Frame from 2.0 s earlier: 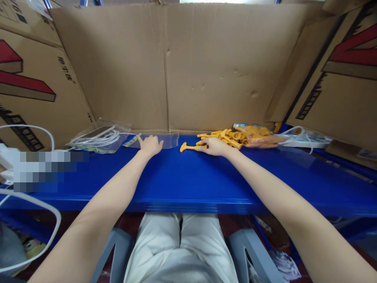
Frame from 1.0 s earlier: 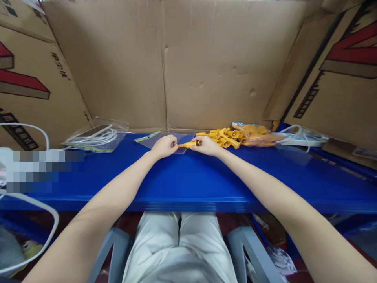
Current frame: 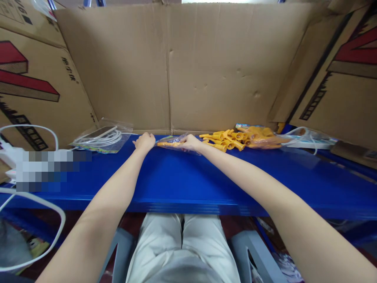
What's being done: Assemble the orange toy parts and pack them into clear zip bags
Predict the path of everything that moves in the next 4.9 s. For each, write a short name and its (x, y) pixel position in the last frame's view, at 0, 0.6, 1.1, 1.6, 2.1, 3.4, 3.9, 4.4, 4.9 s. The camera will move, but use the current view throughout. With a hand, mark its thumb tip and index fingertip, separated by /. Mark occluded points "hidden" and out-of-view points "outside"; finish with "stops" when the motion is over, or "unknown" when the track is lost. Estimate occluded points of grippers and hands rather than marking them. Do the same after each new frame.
clear zip bag with colorful strip: (176, 144) (172, 145) (175, 146) (176, 145) (174, 145) (164, 142) (165, 143) (168, 146) (169, 147)
orange toy horn: (170, 144) (165, 146) (167, 147) (167, 148) (163, 147) (158, 144) (160, 145) (168, 152) (168, 152)
orange toy horn: hidden hidden hidden hidden (211, 137) (204, 137) (186, 145) (181, 147) (185, 146)
left hand: (151, 134)/(150, 138) (150, 131)/(150, 135) (155, 130)/(157, 134) (157, 137)/(158, 141) (156, 140)/(152, 140) (156, 142)/(150, 138) (158, 143)/(153, 141) (165, 143)/(163, 145) (168, 144)/(162, 140)
right hand: (176, 146)/(179, 150) (170, 151)/(168, 147) (171, 152)/(167, 148) (176, 153)/(171, 150) (212, 143)/(215, 143) (208, 143)/(208, 140) (190, 148)/(189, 149) (183, 148)/(182, 148) (193, 153)/(196, 153)

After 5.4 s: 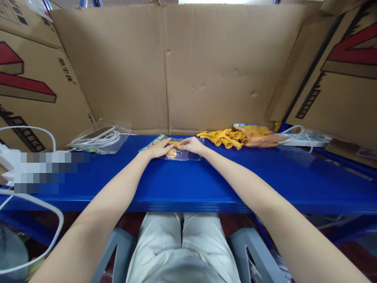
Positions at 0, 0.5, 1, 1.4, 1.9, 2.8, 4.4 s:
clear zip bag with colorful strip: (174, 149) (175, 148) (170, 145) (166, 144) (167, 145) (168, 145) (170, 146)
orange toy horn: (177, 144) (175, 144) (165, 142) (165, 142) (165, 142) (165, 142) hidden
orange toy horn: hidden hidden hidden (210, 135) (208, 126) (198, 146) (175, 145)
left hand: (173, 145)/(171, 139) (172, 142)/(168, 139) (164, 140)/(161, 138) (161, 140)/(158, 140) stops
right hand: (178, 148)/(178, 146) (178, 147)/(178, 143) (199, 132)/(195, 130) (212, 138)/(211, 135) (206, 128)/(206, 121) (205, 152)/(205, 151) (182, 146)/(181, 141)

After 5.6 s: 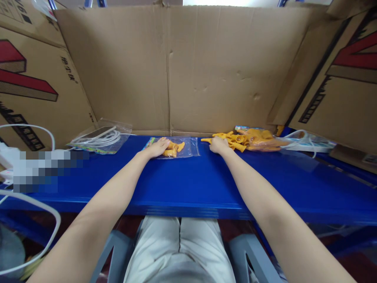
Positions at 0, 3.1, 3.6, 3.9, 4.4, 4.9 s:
orange toy horn: (209, 140) (182, 148) (180, 147) (178, 147) (176, 146) (175, 147)
right hand: (212, 145)/(210, 142) (182, 149)/(180, 149) (186, 146)/(185, 146) (184, 145)/(182, 144) (178, 150)/(178, 149) (179, 151)/(179, 152)

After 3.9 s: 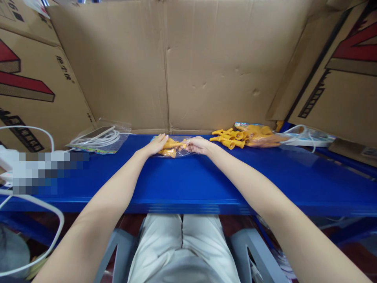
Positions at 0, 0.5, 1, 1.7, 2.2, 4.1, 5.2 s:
orange toy horn: hidden hidden (220, 139) (218, 139) (217, 139) (180, 145) (180, 144)
right hand: (184, 143)/(182, 142) (178, 148)/(178, 147) (179, 149)/(179, 150) (214, 142)/(213, 139) (215, 138)/(214, 135) (185, 145)/(190, 132) (185, 141)/(185, 141)

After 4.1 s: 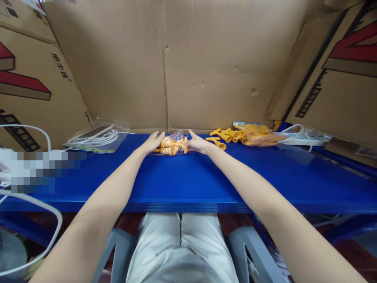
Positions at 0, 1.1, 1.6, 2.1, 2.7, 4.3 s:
clear zip bag with colorful strip: (171, 143) (171, 145) (168, 145) (168, 146) (170, 147) (175, 151)
orange toy horn: (179, 145) (178, 144) (173, 144) (170, 145) (172, 145) hidden
right hand: (184, 144)/(188, 132) (183, 140)/(184, 140) (178, 144)/(181, 143) (178, 143)/(176, 142) (180, 143)/(180, 144) (194, 135)/(196, 134)

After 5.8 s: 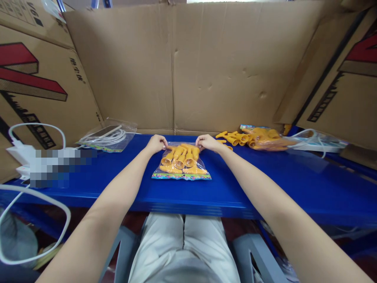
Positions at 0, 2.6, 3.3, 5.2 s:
clear zip bag with colorful strip: (182, 161) (270, 132) stops
clear zip bag with colorful strip: (111, 135) (111, 135) (120, 138) (171, 141)
orange toy horn: hidden (225, 135) (226, 135) (212, 135)
left hand: (164, 146)/(167, 146) (165, 137)/(169, 129) (151, 143)/(141, 142) (167, 143)/(166, 142)

